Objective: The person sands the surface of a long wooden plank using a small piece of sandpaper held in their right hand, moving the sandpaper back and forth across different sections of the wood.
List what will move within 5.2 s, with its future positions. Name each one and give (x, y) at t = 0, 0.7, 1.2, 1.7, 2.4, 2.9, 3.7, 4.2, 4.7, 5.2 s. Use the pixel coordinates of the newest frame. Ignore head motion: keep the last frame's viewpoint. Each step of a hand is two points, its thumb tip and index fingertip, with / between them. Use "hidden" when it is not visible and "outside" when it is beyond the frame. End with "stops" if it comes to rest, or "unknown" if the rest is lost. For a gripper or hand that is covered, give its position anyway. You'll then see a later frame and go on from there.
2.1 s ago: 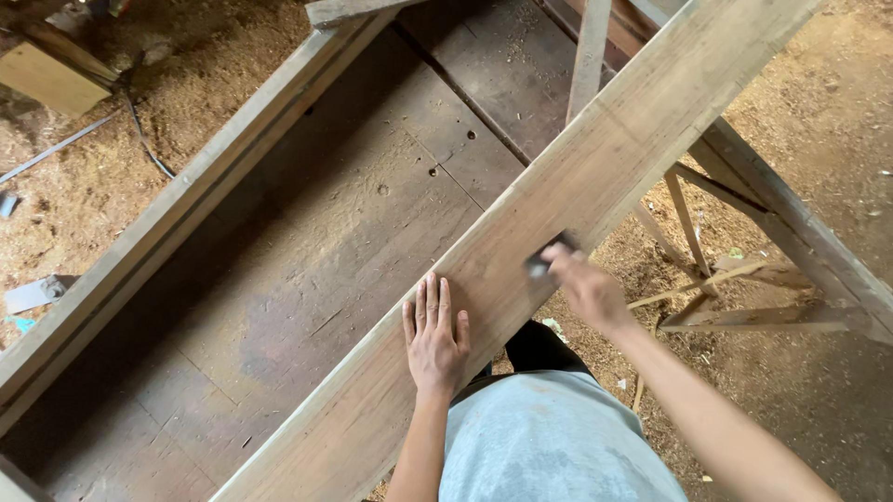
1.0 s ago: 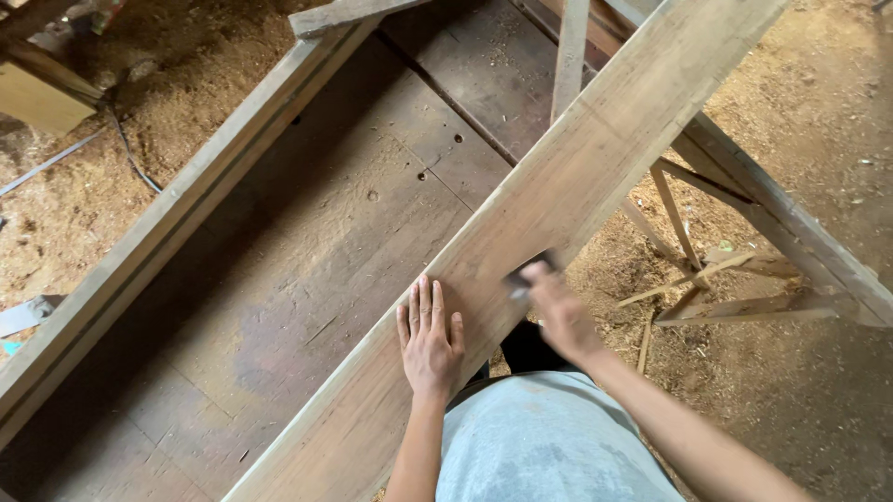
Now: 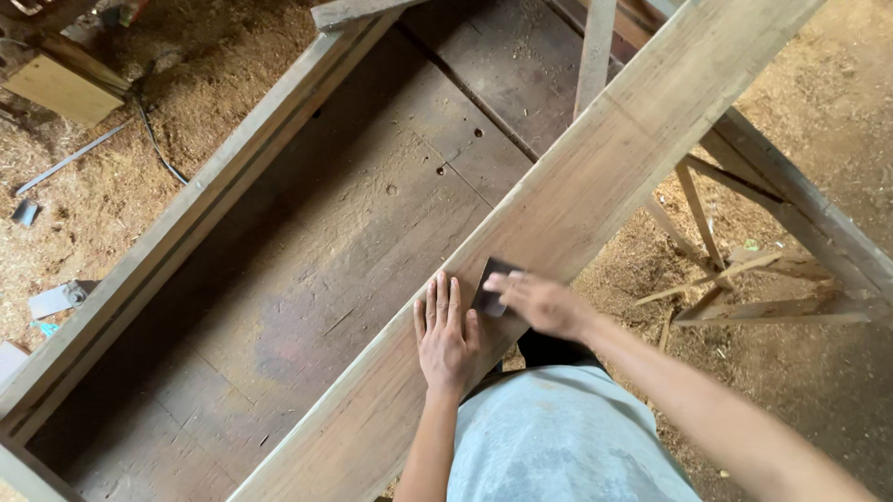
small dark piece of sandpaper: (497, 287) (594, 165) (589, 172) (576, 177) (591, 142) (575, 157) (547, 165) (515, 203) (530, 166) (479, 236)
left hand: (471, 313)/(450, 280) (530, 270)/(504, 236) (563, 244)/(530, 214) (554, 246)/(529, 217) (543, 252)/(516, 223) (539, 251)/(515, 223) (483, 297)/(467, 274) (472, 305)/(458, 284) (476, 298)/(463, 277) (465, 316)/(453, 293)
right hand: (510, 288)/(496, 279) (585, 181)/(580, 183) (585, 187)/(575, 182) (589, 175)/(570, 169) (585, 159)/(566, 145) (571, 170)/(554, 158) (541, 176)/(530, 179) (509, 214)/(496, 212) (525, 181)/(514, 169) (493, 256)/(490, 242)

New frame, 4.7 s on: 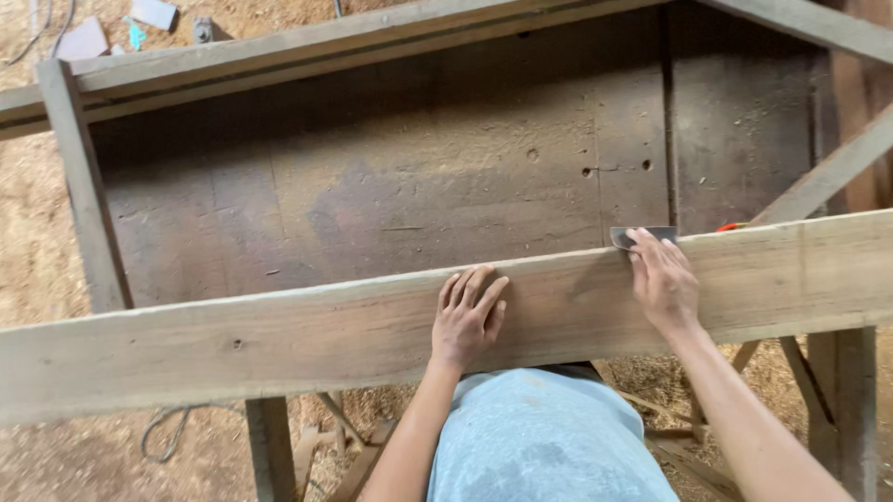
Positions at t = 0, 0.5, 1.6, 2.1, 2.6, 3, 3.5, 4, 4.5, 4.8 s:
small dark piece of sandpaper: (642, 238) (541, 253) (469, 257) (466, 265) (441, 263) (456, 270) (491, 275) (538, 282) (616, 296) (631, 293)
left hand: (500, 304)/(503, 279) (479, 311)/(485, 286) (399, 312)/(404, 291) (402, 314)/(406, 294) (395, 316)/(401, 294) (397, 315)/(402, 296) (392, 315)/(399, 297) (435, 323)/(442, 309) (533, 318)/(541, 293) (566, 309)/(574, 270)
right hand: (627, 248)/(625, 229) (541, 280)/(546, 266) (431, 272)/(449, 237) (437, 267)/(457, 235) (436, 274)/(456, 239) (448, 281)/(468, 243) (467, 292)/(487, 252) (499, 290)/(527, 253) (592, 305)/(608, 288) (615, 314)/(619, 293)

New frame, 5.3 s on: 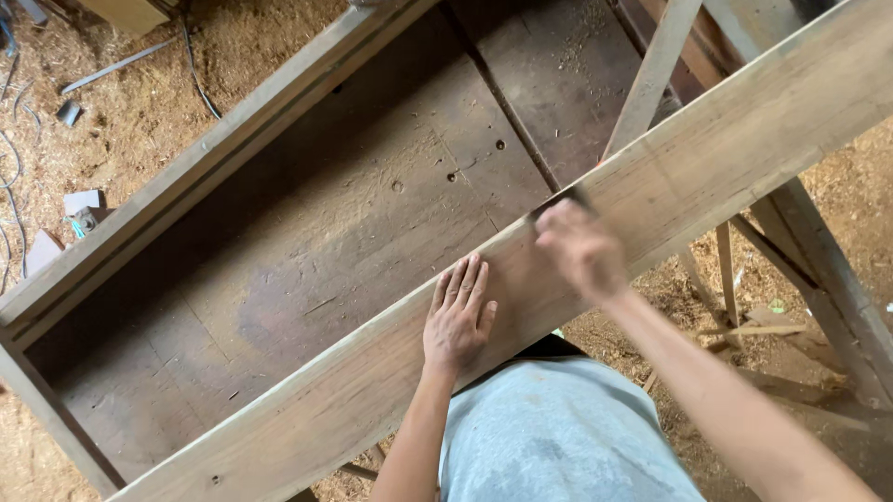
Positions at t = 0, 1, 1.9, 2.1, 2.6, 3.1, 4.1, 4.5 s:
small dark piece of sandpaper: (558, 211) (601, 212) (573, 262) (592, 254) (564, 283) (576, 279) (584, 308) (593, 290)
left hand: (491, 305)/(480, 265) (484, 304)/(472, 263) (509, 308)/(506, 264) (504, 310)/(499, 266) (483, 309)/(481, 270) (513, 305)/(506, 263) (524, 307)/(520, 266) (528, 307)/(522, 264)
right hand: (544, 238)/(537, 241) (575, 224)/(569, 228) (562, 267)/(558, 274) (570, 280)/(567, 281) (542, 304)/(542, 304) (567, 285)/(580, 294) (569, 317)/(571, 323) (578, 295)/(578, 305)

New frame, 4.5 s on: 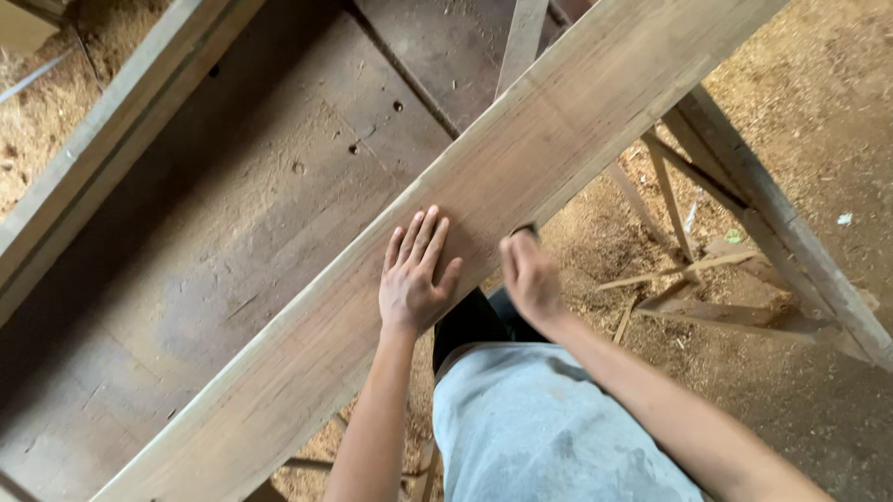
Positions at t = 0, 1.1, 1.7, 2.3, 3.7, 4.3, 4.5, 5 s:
small dark piece of sandpaper: (523, 234) (562, 173) (527, 133) (579, 48) (520, 117) (525, 190) (629, 83) (618, 119)
left hand: (456, 263)/(440, 220) (439, 268)/(426, 227) (494, 212)/(474, 168) (501, 207)/(479, 167) (476, 206)/(457, 170) (481, 202)/(454, 167) (490, 207)/(464, 169) (486, 208)/(465, 168)
right hand: (508, 242)/(513, 253) (526, 185)/(532, 197) (534, 150)/(531, 141) (565, 82)/(558, 68) (521, 131)/(508, 141) (533, 201)/(515, 194) (618, 102)/(607, 96) (606, 138)/(601, 130)

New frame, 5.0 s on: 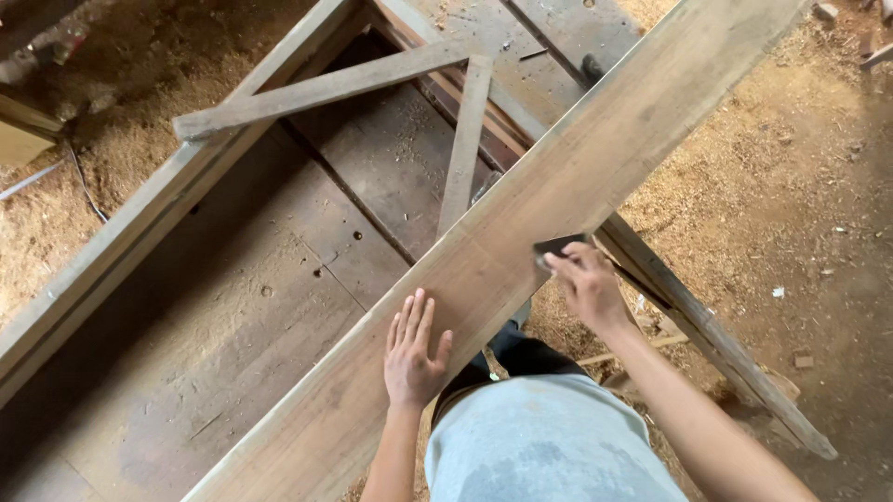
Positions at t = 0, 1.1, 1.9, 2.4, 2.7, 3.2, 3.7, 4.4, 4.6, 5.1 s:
small dark piece of sandpaper: (561, 251) (469, 341) (446, 373) (463, 370) (425, 393) (396, 413) (425, 399) (403, 417) (439, 392) (417, 413)
left hand: (448, 333)/(428, 297) (376, 392)/(372, 364) (370, 391)/(367, 364) (357, 437)/(351, 414) (341, 450)/(337, 426) (325, 455)/(325, 426) (322, 456)/(325, 427) (312, 442)/(312, 424) (313, 446)/(315, 428) (283, 501)/(287, 478)
right hand: (552, 266)/(548, 258) (466, 343)/(467, 339) (440, 384)/(449, 376) (441, 396)/(442, 395) (415, 405)/(417, 399) (393, 418)/(400, 404) (409, 414)/(412, 404) (396, 426)/(403, 421) (418, 406)/(427, 400) (397, 433)/(403, 429)

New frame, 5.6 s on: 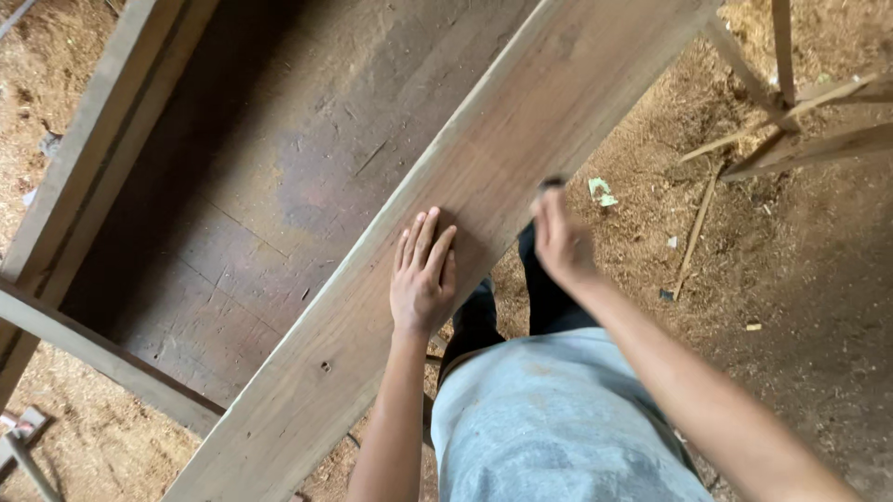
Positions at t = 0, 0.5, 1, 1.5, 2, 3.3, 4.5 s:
small dark piece of sandpaper: (550, 188) (526, 214) (520, 221) (536, 195) (510, 230) (472, 272) (421, 258)
left hand: (450, 254)/(450, 227) (446, 255)/(446, 226) (446, 257)/(444, 228) (453, 263)/(458, 237) (457, 273)/(457, 249) (407, 309)/(399, 286) (382, 307)/(372, 292)
right hand: (543, 201)/(544, 204) (523, 211)/(527, 212) (509, 219)/(510, 226) (507, 226)/(509, 233) (495, 247)/(502, 246) (467, 276)/(475, 275) (433, 278)/(428, 269)

